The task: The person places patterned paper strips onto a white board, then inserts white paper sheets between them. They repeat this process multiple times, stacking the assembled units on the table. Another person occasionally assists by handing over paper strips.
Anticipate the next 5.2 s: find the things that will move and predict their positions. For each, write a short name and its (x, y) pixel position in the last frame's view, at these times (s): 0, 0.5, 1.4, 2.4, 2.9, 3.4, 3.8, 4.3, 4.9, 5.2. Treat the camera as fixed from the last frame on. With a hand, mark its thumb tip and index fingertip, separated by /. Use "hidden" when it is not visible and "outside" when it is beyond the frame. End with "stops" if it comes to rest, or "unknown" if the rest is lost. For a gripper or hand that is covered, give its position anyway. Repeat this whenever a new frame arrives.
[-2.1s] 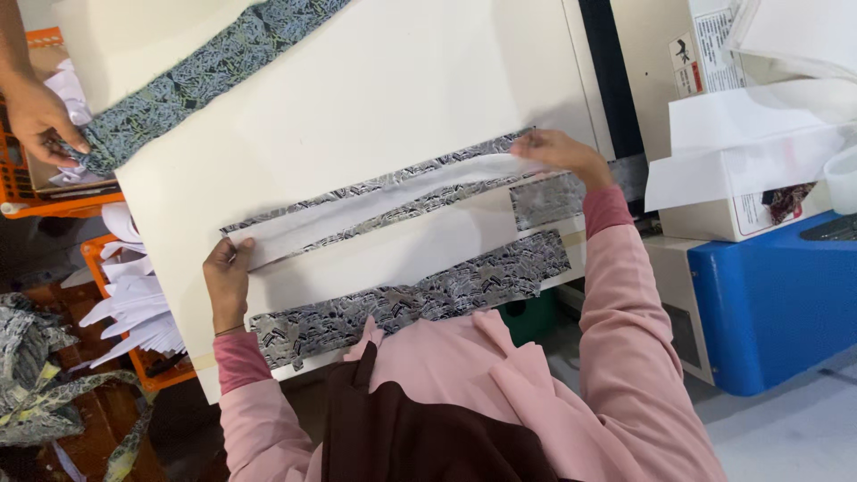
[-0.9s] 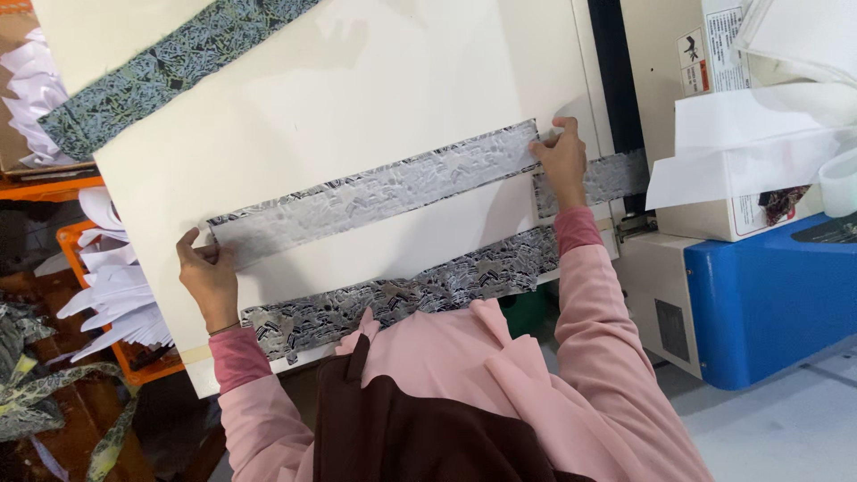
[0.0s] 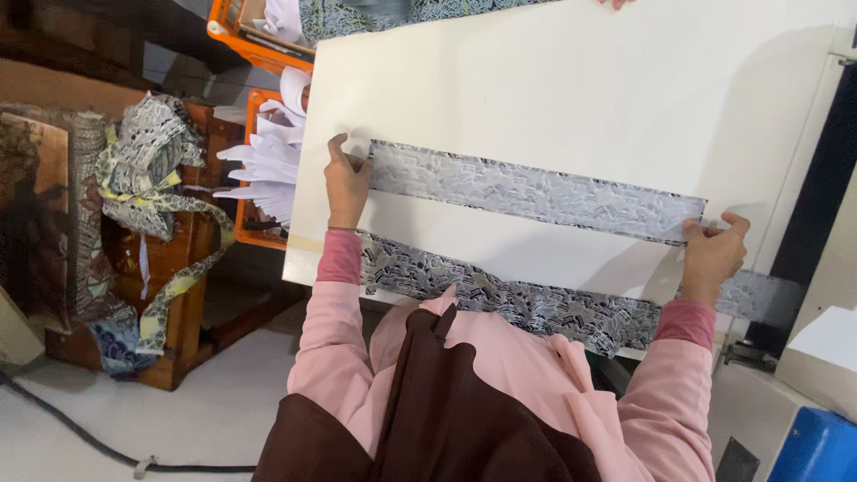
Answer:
black and grey patterned strip: (536, 191) (537, 206) (685, 235) (725, 271) stops
translucent white strip: (536, 193) (544, 208) (695, 237) (725, 271) stops
black and grey patterned strip: (509, 297) (509, 297) (509, 297) (538, 353) (561, 365) (576, 299) (772, 455) stops
left hand: (370, 160)/(345, 132) (387, 197)/(378, 185) (516, 252)/(523, 216) (484, 325)/(485, 308) (444, 311)/(440, 300) (378, 227)/(367, 215) (453, 246)/(456, 217) (792, 403)/(792, 394) (763, 333)/(777, 316) (792, 372)/(779, 347)
right hand: (688, 222)/(728, 212) (649, 226)/(671, 218) (724, 238)/(786, 255) (588, 356)/(596, 350) (566, 347)/(576, 329) (646, 290)/(659, 286) (764, 359)/(749, 347) (839, 464)/(847, 463) outside (825, 398)/(851, 382)

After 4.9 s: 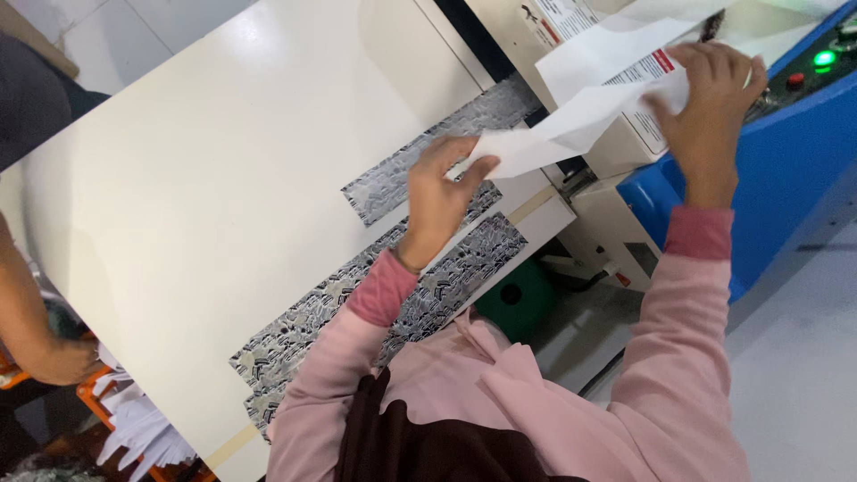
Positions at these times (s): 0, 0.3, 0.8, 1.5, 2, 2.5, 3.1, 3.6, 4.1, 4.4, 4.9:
black and grey patterned strip: (351, 283) (351, 283) (351, 283) (351, 283) (351, 283) (351, 283) (351, 283) (351, 283) (351, 283) (330, 273) (436, 211)
translucent white strip: (603, 110) (626, 108) (586, 133) (494, 205) (363, 308) (305, 315) (373, 271) (374, 256) (376, 261) (378, 267) (451, 216)
left hand: (491, 159)/(483, 143) (541, 159)/(522, 153) (425, 203)/(416, 185) (416, 228)/(417, 211) (317, 342)/(321, 328) (132, 402)/(136, 403) (271, 363)/(252, 365) (270, 341)/(244, 345) (266, 349)/(240, 352) (315, 352)/(297, 343) (393, 310)/(375, 285)
right hand: (643, 108)/(670, 60) (588, 148)/(584, 125) (789, 17)/(816, 10) (554, 178)/(548, 161) (412, 315)/(377, 283) (474, 234)/(481, 224) (487, 178)/(502, 151) (491, 165)/(504, 138) (499, 169)/(511, 145) (453, 221)/(480, 189) (505, 162)/(556, 136)

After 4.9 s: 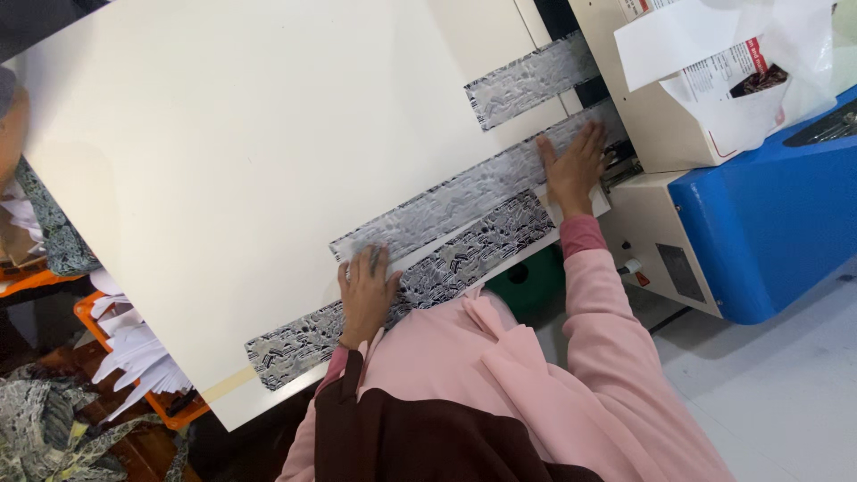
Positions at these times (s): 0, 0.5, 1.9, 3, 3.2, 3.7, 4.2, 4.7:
black and grey patterned strip: (418, 285) (418, 285) (356, 204) (326, 190) stops
translucent white strip: hidden hidden (708, 101) (582, 142) (484, 246) (356, 283) (333, 233) (344, 188)
left hand: (399, 274)/(383, 246) (405, 268)/(391, 244) (240, 279)/(237, 281) (411, 247)/(401, 193) (415, 265)/(414, 239) (317, 298)/(314, 281) (180, 278)/(181, 271) (232, 265)/(211, 263)
right hand: (537, 137)/(596, 117) (538, 139)/(594, 116) (482, 125)/(486, 119) (525, 205)/(519, 200) (441, 217)/(438, 226) (359, 294)/(357, 275) (474, 158)/(472, 154) (463, 111)/(481, 86)

